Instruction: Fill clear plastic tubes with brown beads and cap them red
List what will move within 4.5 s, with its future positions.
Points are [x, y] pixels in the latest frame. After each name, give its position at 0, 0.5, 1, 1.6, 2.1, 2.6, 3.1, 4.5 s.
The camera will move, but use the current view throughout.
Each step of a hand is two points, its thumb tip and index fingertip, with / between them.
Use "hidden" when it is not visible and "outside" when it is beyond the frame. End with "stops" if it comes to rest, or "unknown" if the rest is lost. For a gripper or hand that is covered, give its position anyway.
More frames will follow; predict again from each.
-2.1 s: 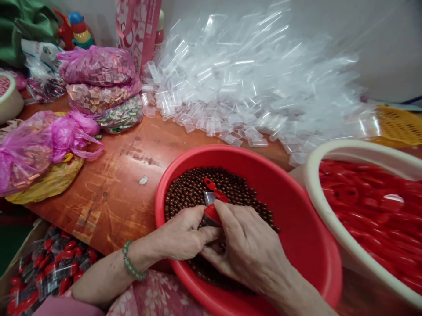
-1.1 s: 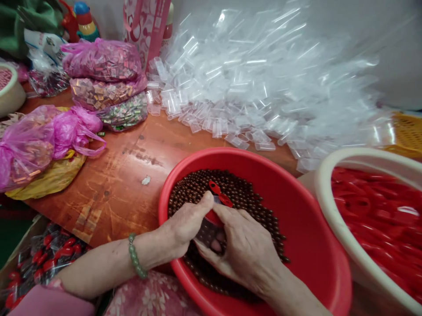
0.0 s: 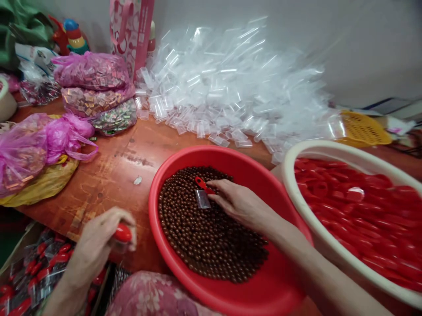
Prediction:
bead-filled clear tube with red cap: [121, 239] [129, 256] [153, 241] [199, 254] [234, 258] [224, 243] [208, 229] [205, 213]
left hand: [124, 215]/[134, 228] [131, 258]/[144, 226] [175, 253]/[176, 223] [200, 261]/[210, 259] [217, 247]/[219, 240] [217, 237]/[221, 231] [218, 240]/[220, 243] [216, 228]/[232, 211]
right hand: [210, 193]/[205, 187] [161, 279]/[148, 219] [153, 262]/[148, 230] [226, 244]/[179, 225] [226, 213]/[190, 218] [216, 203]/[192, 209] [215, 222]/[208, 218] [209, 213]/[201, 201]

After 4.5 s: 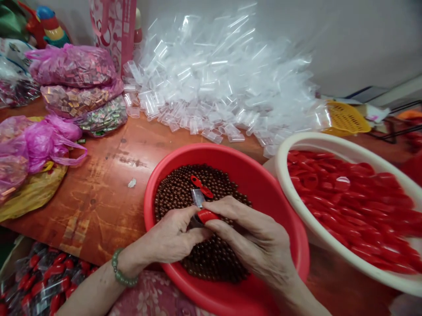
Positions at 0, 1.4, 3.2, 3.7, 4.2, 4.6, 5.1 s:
bead-filled clear tube with red cap: [204, 219] [189, 212] hidden hidden hidden hidden hidden
handful of clear plastic tubes: hidden hidden hidden [197, 117] [202, 118] [236, 118] [196, 190]
left hand: [216, 234]/[231, 215] [219, 228]/[210, 234] [135, 162]/[129, 147] [193, 137]/[184, 105] [207, 127]/[203, 104] [242, 141]/[250, 96] [184, 197]/[202, 170]
right hand: [208, 219]/[200, 209] [184, 228]/[186, 192] unknown

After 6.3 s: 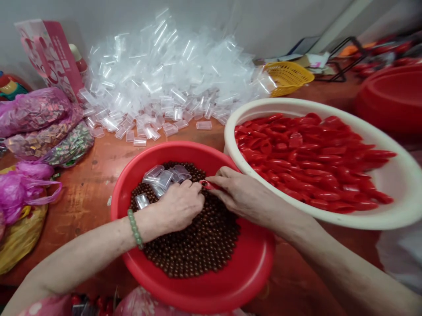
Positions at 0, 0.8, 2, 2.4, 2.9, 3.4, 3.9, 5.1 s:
red plastic flip cap: [207, 184] [216, 183] [229, 213] [205, 213] [185, 231] [175, 219] [191, 204] [189, 200]
clear plastic tube: hidden hidden [179, 197] [175, 210] [170, 212] [165, 212] [171, 217] [172, 218]
left hand: [191, 205]/[195, 203] [195, 208]/[194, 213] [196, 206]/[194, 198] [195, 213]/[190, 205] [187, 213]/[184, 211] [190, 224]/[181, 209] [185, 217]/[185, 225] [185, 226]/[186, 219]
right hand: [210, 186]/[206, 188] [222, 188]/[214, 187] [216, 215]/[222, 214] [198, 203]/[201, 209] [171, 237]/[183, 226] [177, 217]/[182, 222] [193, 211]/[186, 199] [194, 204]/[182, 193]

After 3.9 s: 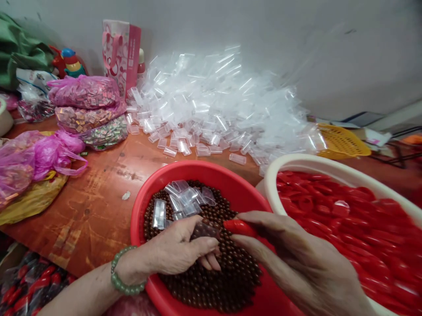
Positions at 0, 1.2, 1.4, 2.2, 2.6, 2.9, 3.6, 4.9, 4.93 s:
red plastic flip cap: [239, 227] [239, 222] [224, 228] [219, 240] [213, 244] [222, 247] [211, 246] [209, 252] [209, 256]
clear plastic tube: [206, 232] [202, 233] [203, 236] [210, 253] [208, 254] [211, 260] [203, 258] [210, 274] [211, 280]
left hand: [230, 238]/[216, 245] [217, 247]/[218, 241] [229, 255]/[226, 247] [228, 270]/[218, 274] [221, 273]/[213, 275] [225, 281]/[211, 283] [231, 283]/[208, 282] [214, 248]/[220, 269] [215, 258]/[219, 269]
right hand: [237, 235]/[232, 220] [240, 229]/[230, 212] [224, 231]/[216, 217] [222, 246]/[215, 233] [218, 250]/[209, 239] [222, 251]/[214, 239] [186, 277]/[206, 230] [196, 270]/[206, 244] [197, 274]/[206, 250]

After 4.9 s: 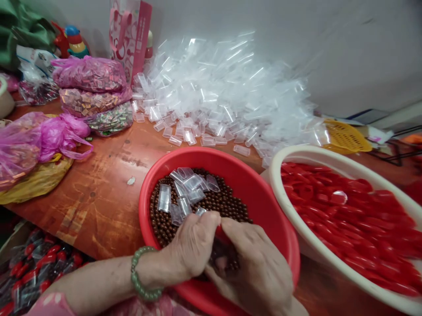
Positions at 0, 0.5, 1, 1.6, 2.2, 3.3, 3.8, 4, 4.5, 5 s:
red plastic flip cap: [218, 228] [79, 261] hidden hidden hidden hidden hidden hidden hidden hidden
clear plastic tube: [220, 248] [75, 277] hidden hidden hidden hidden hidden hidden hidden hidden
clear plastic tube: hidden hidden hidden [175, 188] [176, 212] hidden [200, 226] [200, 221] [200, 210] [198, 215]
left hand: [224, 230]/[226, 241] [80, 245]/[94, 269] [51, 255]/[54, 240] [183, 192]/[177, 179] [177, 221]/[176, 214] [182, 239]/[183, 240] [199, 244]/[208, 229] [207, 243]/[212, 224] [210, 218]/[216, 214] [206, 229]/[215, 217]
right hand: [204, 245]/[218, 220] [191, 221]/[183, 210] [173, 194]/[164, 198] [191, 211]/[184, 207] [184, 207]/[179, 206] [217, 241]/[202, 237] [222, 241]/[213, 233] [217, 242]/[204, 234] [198, 240]/[186, 235] [203, 245]/[190, 242]

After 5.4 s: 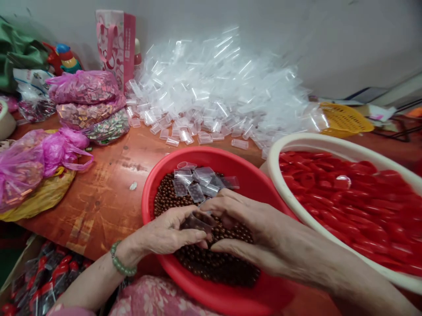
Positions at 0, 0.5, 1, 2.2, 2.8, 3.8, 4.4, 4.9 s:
clear plastic tube: [198, 224] [193, 220] [192, 212] [181, 207] [180, 205] [180, 212] [181, 212] [184, 214]
red plastic flip cap: hidden hidden hidden [366, 162] [211, 191] [194, 212] [196, 211] [183, 204]
left hand: [217, 241]/[216, 231] [211, 239]/[209, 225] [194, 237]/[207, 205] [203, 210]/[197, 207] [210, 210]/[193, 201] [205, 219]/[192, 222] [208, 220]/[201, 211] [212, 219]/[201, 227]
right hand: [214, 238]/[204, 225] [211, 228]/[232, 232] [244, 212]/[241, 211] [332, 182]/[330, 179] [206, 198]/[211, 173] [204, 216]/[179, 196] [206, 213]/[193, 206] [191, 204]/[178, 198]

